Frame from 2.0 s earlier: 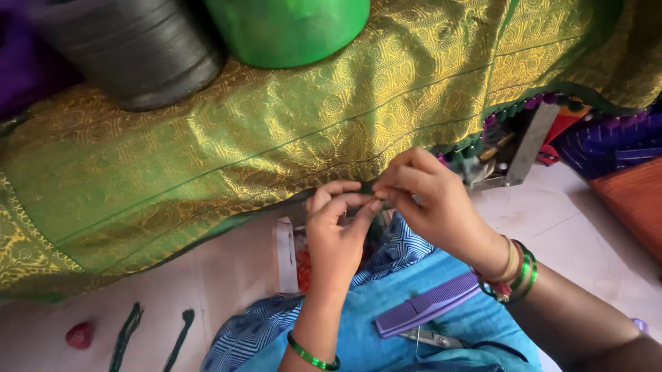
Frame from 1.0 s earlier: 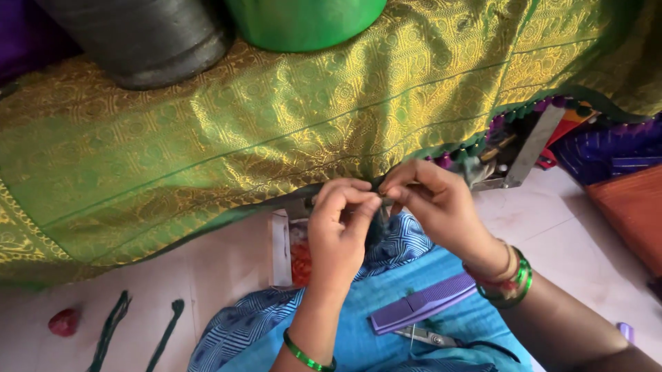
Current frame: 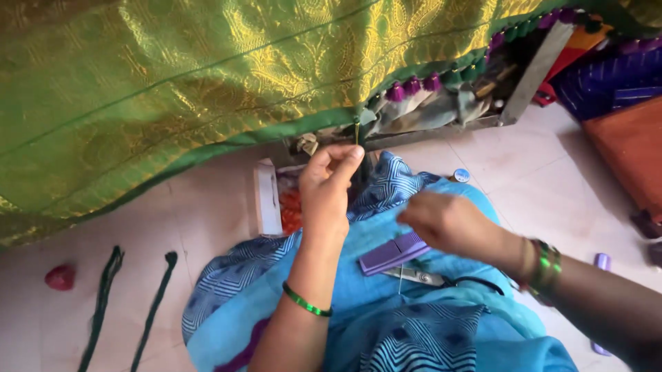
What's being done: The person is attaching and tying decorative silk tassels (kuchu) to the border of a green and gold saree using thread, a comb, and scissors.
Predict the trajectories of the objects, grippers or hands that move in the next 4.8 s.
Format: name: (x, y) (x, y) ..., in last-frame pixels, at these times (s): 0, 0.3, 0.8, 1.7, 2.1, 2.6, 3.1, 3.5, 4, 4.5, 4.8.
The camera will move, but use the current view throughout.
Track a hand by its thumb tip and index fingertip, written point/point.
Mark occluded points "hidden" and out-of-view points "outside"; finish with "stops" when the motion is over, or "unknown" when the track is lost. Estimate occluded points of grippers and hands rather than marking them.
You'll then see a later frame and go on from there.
black-handled scissors: (440, 281) (458, 291) (493, 290) (480, 194) (471, 180) (493, 128) (448, 119) (442, 129) (450, 283) stops
dark green silk thread bundle: (362, 170) (361, 163) (360, 161) (358, 172) (359, 175) (352, 148) (361, 167) (360, 170) (361, 166) (336, 187) (385, 169)
left hand: (357, 152)/(355, 152) (362, 145)/(357, 147) (362, 133)/(360, 136) (347, 148)/(346, 150) (349, 151)/(349, 150) (356, 110)/(362, 110) (358, 138)/(367, 132) (356, 145)/(362, 142) (365, 136)/(380, 138) (246, 162)/(261, 159) (346, 183)/(340, 185)
right hand: (413, 228)/(402, 221) (493, 310)/(477, 289) (533, 299)/(524, 291) (498, 233)/(490, 220) (485, 223)/(493, 204) (512, 177)/(518, 140) (474, 165)/(469, 111) (473, 162)/(479, 133) (483, 263)/(464, 257) (413, 184)/(407, 176) (425, 144)/(413, 133)

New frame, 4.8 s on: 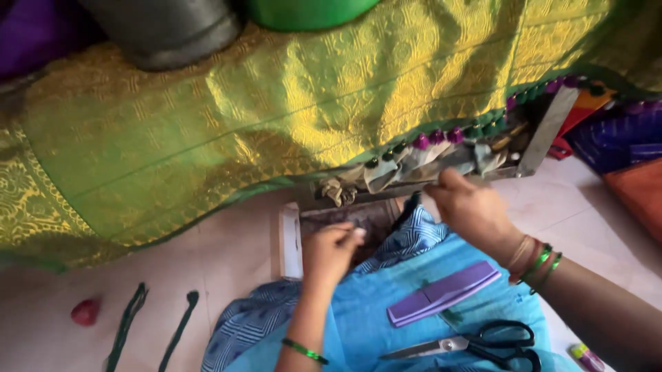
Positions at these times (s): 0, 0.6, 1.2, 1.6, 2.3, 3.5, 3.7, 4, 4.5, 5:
purple comb: (444, 293) (444, 293) (444, 293) (444, 293) (444, 293) (493, 263) (528, 240) (535, 238) (525, 249) (515, 252)
dark green silk thread bundle: (398, 219) (401, 214) (269, 320) (272, 343) stops
purple silk thread bundle: outside outside outside (328, 346) (417, 277) (506, 280) (518, 277) (502, 275) (507, 278) (496, 270)
sewing needle: hidden hidden (321, 364) outside (453, 324) hidden hidden hidden hidden hidden
left hand: (361, 234)/(355, 234) (353, 233)/(357, 202) outside/(191, 371) outside (404, 260)/(401, 258) (487, 276)/(491, 284) (493, 284)/(493, 291) (479, 282)/(477, 289) (481, 283)/(479, 289) (476, 281)/(474, 287)
right hand: (439, 200)/(427, 190) (452, 193)/(471, 149) (344, 309)/(339, 299) (408, 268)/(405, 265) (429, 293)/(413, 291) (537, 301)/(538, 292) (552, 275)/(553, 271) (559, 279)/(560, 274) (560, 292)/(556, 279) (552, 292)/(553, 285)

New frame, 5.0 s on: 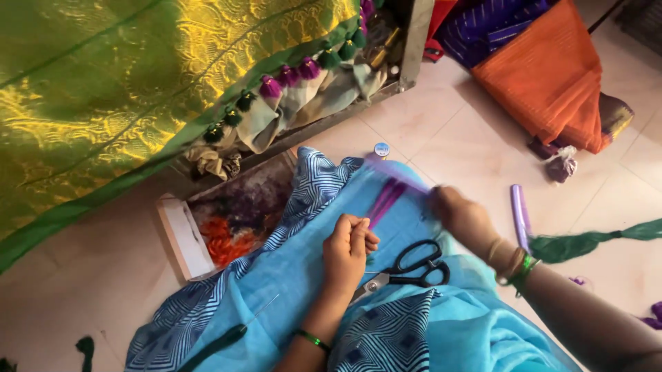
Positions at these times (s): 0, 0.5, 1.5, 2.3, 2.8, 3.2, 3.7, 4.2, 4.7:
purple comb: (401, 177) (337, 280) stops
purple silk thread bundle: (385, 203) hidden hidden (248, 204) (247, 209) (261, 228) (261, 213) (248, 192) (253, 186)
sewing needle: hidden hidden hidden hidden hidden hidden (245, 150) (248, 143) (251, 135)
left hand: (366, 222)/(367, 228) (330, 205)/(327, 203) (214, 170)/(240, 172) (222, 185)/(229, 175) (217, 184)/(222, 172) (221, 151)/(239, 169) (228, 169)/(259, 191) (238, 161)/(251, 151) (223, 152)/(248, 150)
right hand: (436, 205)/(436, 197) (381, 210)/(369, 193) (278, 164)/(272, 159) (264, 171)/(258, 176) (257, 175)/(255, 180) (279, 186)/(261, 192) (257, 184)/(254, 187) (239, 164)/(229, 155) (251, 106)/(259, 105)

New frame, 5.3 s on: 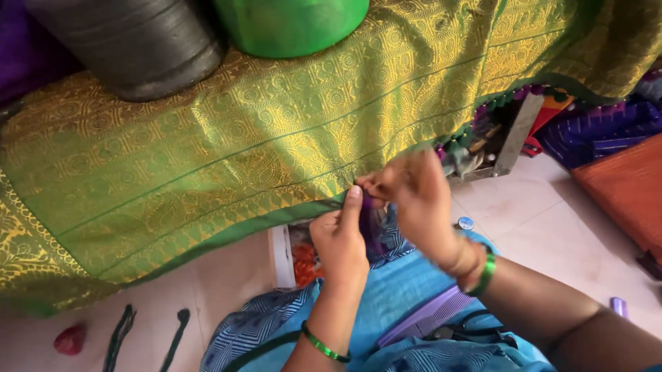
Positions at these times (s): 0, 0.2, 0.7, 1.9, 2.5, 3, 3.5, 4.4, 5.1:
purple silk thread bundle: (370, 222) (370, 208) (375, 217) (370, 224) (364, 236) (384, 226) (382, 218) (358, 205) (359, 214)
sewing needle: (378, 178) (378, 177) (384, 172) (398, 267) hidden hidden hidden hidden hidden
left hand: (356, 188)/(375, 199) (356, 186)/(376, 196) (358, 185)/(378, 188) (361, 204)/(371, 203) (346, 211)/(349, 208) (357, 180)/(360, 182) (351, 202)/(354, 192) (352, 200)/(364, 203) (359, 177)/(362, 175)
right hand: (392, 176)/(394, 179) (393, 157)/(394, 159) (396, 153)/(395, 157) (411, 249)/(396, 263) (360, 194)/(355, 208) (380, 208)/(372, 226) (385, 192)/(369, 215) (362, 182)/(358, 195) (429, 322)/(415, 311)

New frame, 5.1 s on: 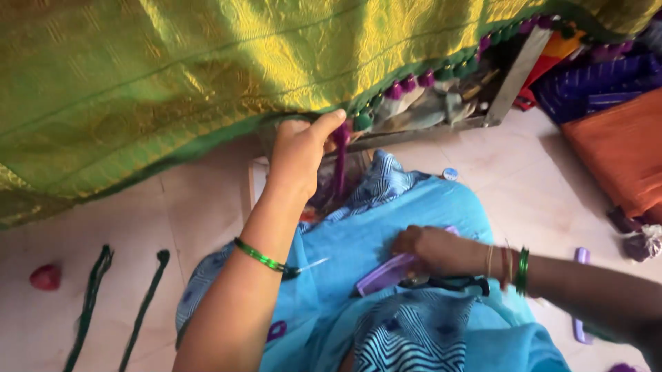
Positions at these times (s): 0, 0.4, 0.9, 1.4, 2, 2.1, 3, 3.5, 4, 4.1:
purple comb: (398, 267) (440, 149) (459, 104) (429, 124) (413, 274) stops
purple silk thread bundle: (340, 157) (350, 143) (341, 134) (346, 155) (348, 150) (350, 172) (357, 187) (371, 184) (346, 182) (344, 180)
left hand: (341, 115)/(345, 114) (341, 114)/(345, 128) (338, 113)/(351, 126) (339, 115)/(345, 126) (350, 154)/(362, 159) (350, 163)/(364, 167) (352, 163)/(346, 161) (353, 154)/(364, 158) (355, 150)/(348, 134) (352, 148)/(347, 135)
right hand: (408, 269)/(395, 259) (423, 165)/(396, 154) (410, 127)/(393, 120) (408, 137)/(382, 123) (387, 206)/(384, 195) (371, 141)/(359, 153) (351, 137)/(342, 150) (367, 172)/(363, 187) outside outside

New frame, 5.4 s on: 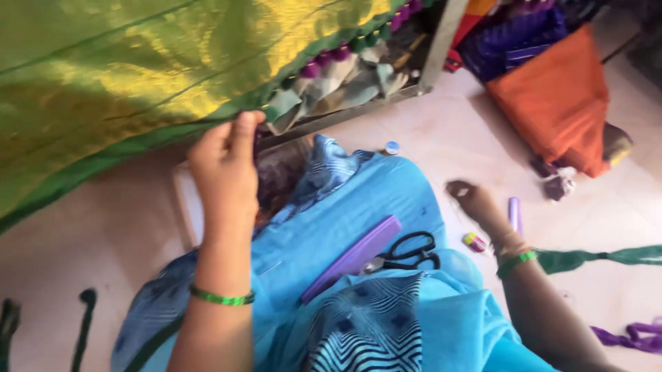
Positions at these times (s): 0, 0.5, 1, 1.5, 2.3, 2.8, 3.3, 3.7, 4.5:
purple silk thread bundle: (258, 145) (273, 134) stops
gold thread spool: (390, 149) (382, 160) (373, 170) (367, 187) (391, 143) (381, 140) (389, 164) (368, 214) (291, 283)
left hand: (248, 115)/(258, 117) (211, 204)/(195, 193) (370, 196)/(347, 152) (344, 201)/(354, 203) (251, 206)/(261, 208) (232, 227)/(243, 226) (245, 217)/(262, 224) (254, 222)/(261, 226) (301, 242)/(317, 238)
right hand: (449, 192)/(448, 185) (374, 157)/(374, 155) (383, 182)/(387, 161) (373, 203)/(377, 171) (401, 119)/(379, 120) (378, 123)/(373, 123) (382, 156)/(383, 147) (353, 221)/(356, 205) (272, 292)/(264, 275)

